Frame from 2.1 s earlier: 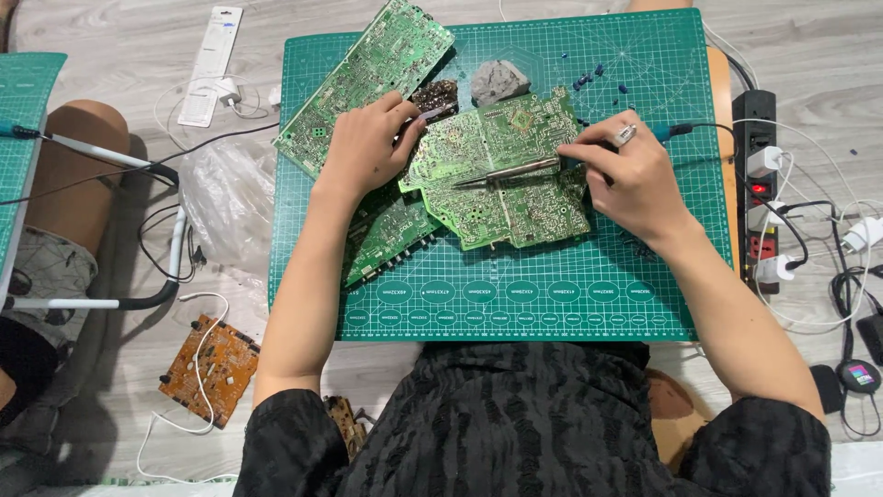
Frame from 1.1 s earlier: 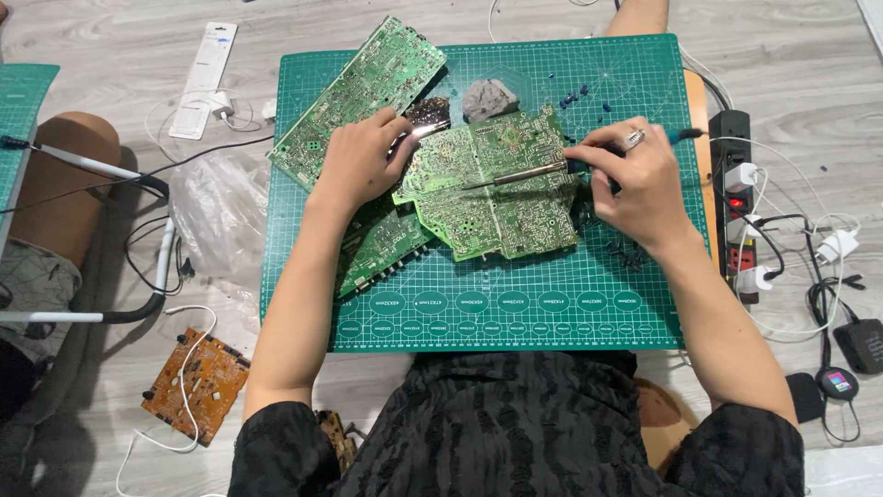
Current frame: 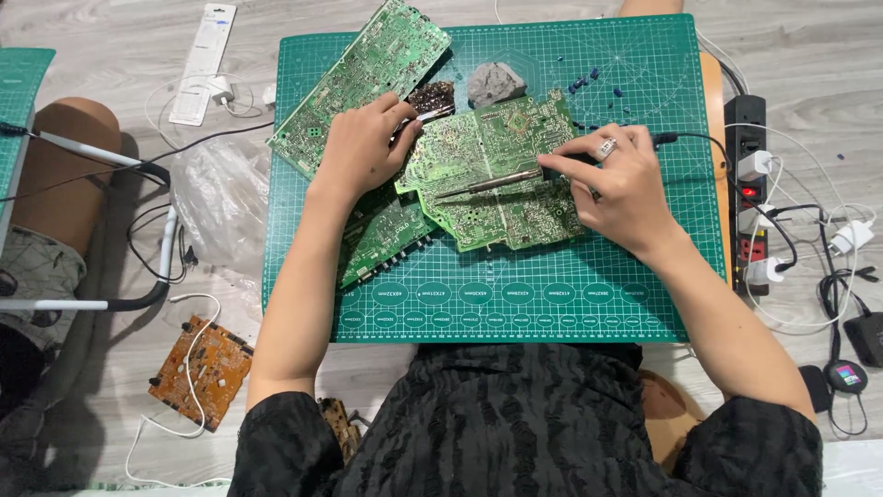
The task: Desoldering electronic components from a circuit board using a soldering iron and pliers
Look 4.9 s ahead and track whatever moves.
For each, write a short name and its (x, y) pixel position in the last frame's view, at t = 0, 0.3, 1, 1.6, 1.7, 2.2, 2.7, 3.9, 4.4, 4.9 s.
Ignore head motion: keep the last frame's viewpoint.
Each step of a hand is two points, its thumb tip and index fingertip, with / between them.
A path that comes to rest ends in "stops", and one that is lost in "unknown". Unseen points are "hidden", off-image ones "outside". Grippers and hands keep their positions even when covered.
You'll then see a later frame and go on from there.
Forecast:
teal-handled soldering iron: (550, 171) (572, 166) (591, 159) (601, 145) (573, 159) (608, 139) (620, 137) (603, 144) (629, 131) (657, 122)
right hand: (581, 166)/(544, 164) (596, 165)/(565, 157) (601, 156)/(582, 142) (624, 133)/(592, 125) (595, 141)/(567, 133) (634, 131)/(605, 118) (634, 142)/(605, 118) (621, 151)/(588, 126) (649, 133)/(612, 118) (671, 135)/(643, 104)

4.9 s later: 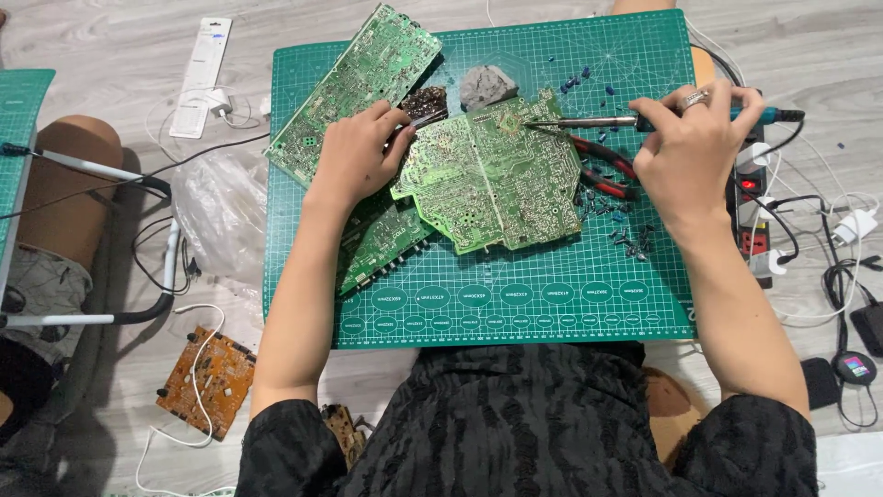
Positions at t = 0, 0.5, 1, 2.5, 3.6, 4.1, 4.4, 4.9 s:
teal-handled soldering iron: (647, 121) (642, 130) (620, 141) (600, 143) (590, 151) (592, 148) (614, 139) (599, 145)
right hand: (662, 134)/(632, 104) (654, 138)/(623, 115) (632, 155)/(607, 128) (612, 153)/(581, 128) (609, 158)/(577, 137) (609, 154)/(580, 137) (629, 149)/(600, 126) (616, 153)/(588, 132)

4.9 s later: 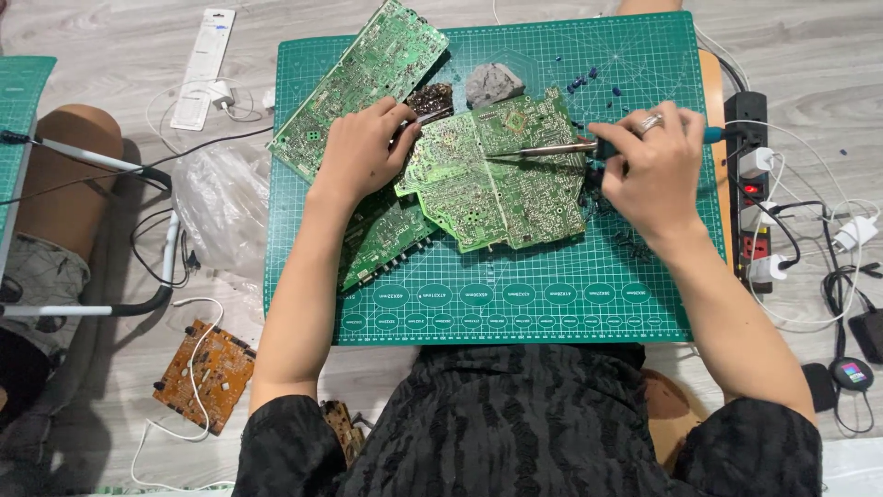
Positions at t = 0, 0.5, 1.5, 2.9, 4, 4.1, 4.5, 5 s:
teal-handled soldering iron: (606, 145) (602, 146) (620, 144) (630, 140) (636, 134) (636, 136) (655, 124) (620, 144)
right hand: (622, 154)/(594, 132) (622, 148)/(590, 125) (637, 149)/(604, 127) (650, 147)/(618, 124) (651, 136)/(616, 118) (652, 144)/(617, 125) (666, 126)/(630, 106) (635, 155)/(596, 124)

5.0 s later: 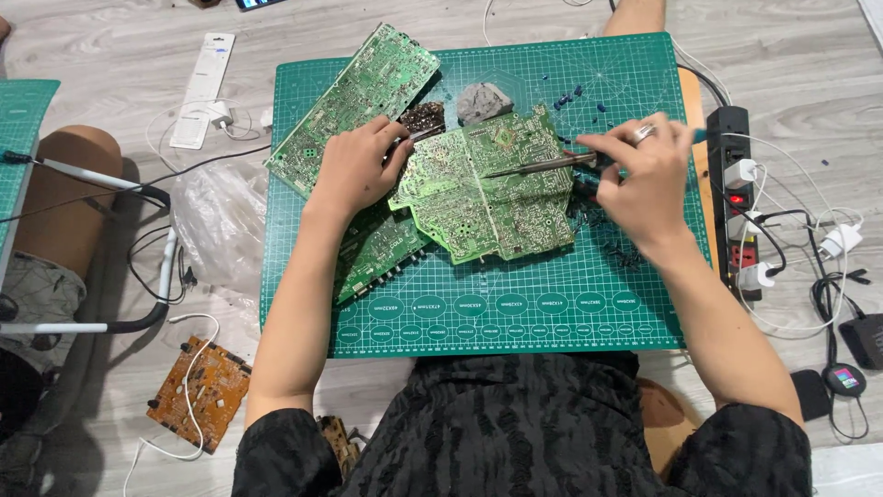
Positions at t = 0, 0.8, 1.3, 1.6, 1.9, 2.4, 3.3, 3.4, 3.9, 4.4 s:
teal-handled soldering iron: (604, 157) (639, 143) (618, 152) (618, 153) (616, 155) (613, 156) (606, 160) (593, 168) (613, 160) (627, 154)
right hand: (619, 167)/(581, 138) (650, 157)/(616, 136) (634, 159)/(599, 143) (639, 152)/(604, 138) (636, 160)/(600, 143) (633, 166)/(597, 147) (623, 164)/(585, 146) (614, 170)/(573, 153) (633, 162)/(595, 144) (641, 166)/(611, 144)

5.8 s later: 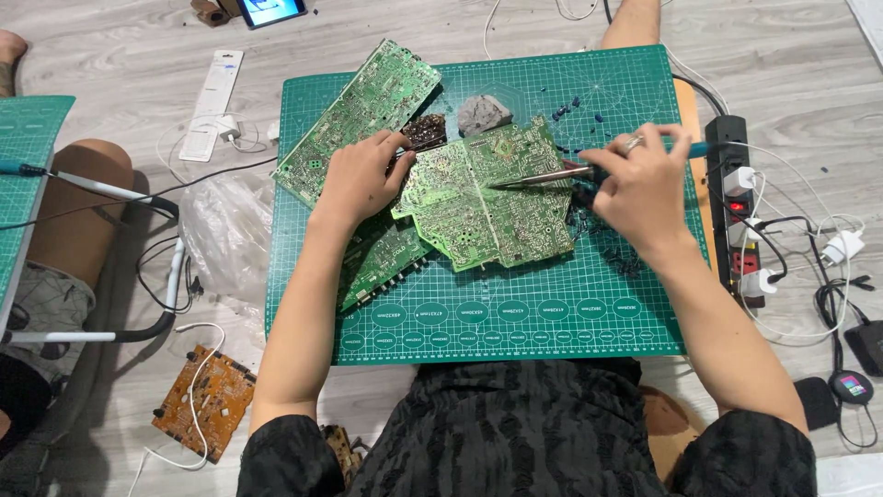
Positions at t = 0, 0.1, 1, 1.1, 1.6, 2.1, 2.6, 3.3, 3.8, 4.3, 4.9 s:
teal-handled soldering iron: (602, 168) (591, 170) (620, 158) (610, 163) (610, 165) (607, 166) (604, 165) (607, 165) (606, 165) (599, 165) (607, 161)
right hand: (618, 178)/(587, 159) (611, 179)/(578, 162) (636, 167)/(603, 145) (626, 171)/(594, 150) (625, 175)/(597, 155) (623, 175)/(594, 156) (620, 169)/(587, 151) (622, 170)/(589, 151) (621, 171)/(592, 157) (617, 168)/(583, 157) (623, 169)/(596, 150)

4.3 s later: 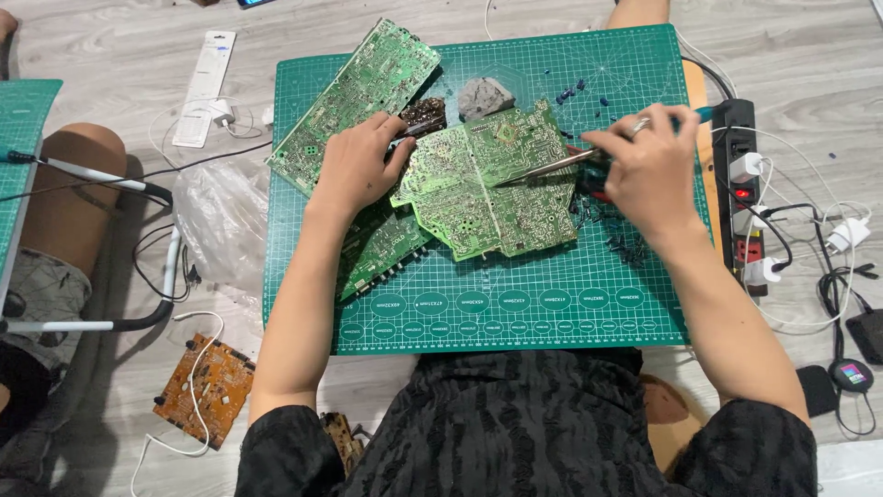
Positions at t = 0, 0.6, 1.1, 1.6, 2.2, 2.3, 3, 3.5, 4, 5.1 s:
right hand: (626, 152)/(590, 141) (633, 153)/(605, 133) (629, 156)/(604, 136) (633, 157)/(605, 141) (636, 158)/(608, 142) (635, 159)/(607, 144) (638, 159)/(608, 146) (635, 162)/(608, 144) (637, 160)/(610, 147) (640, 162)/(609, 152)

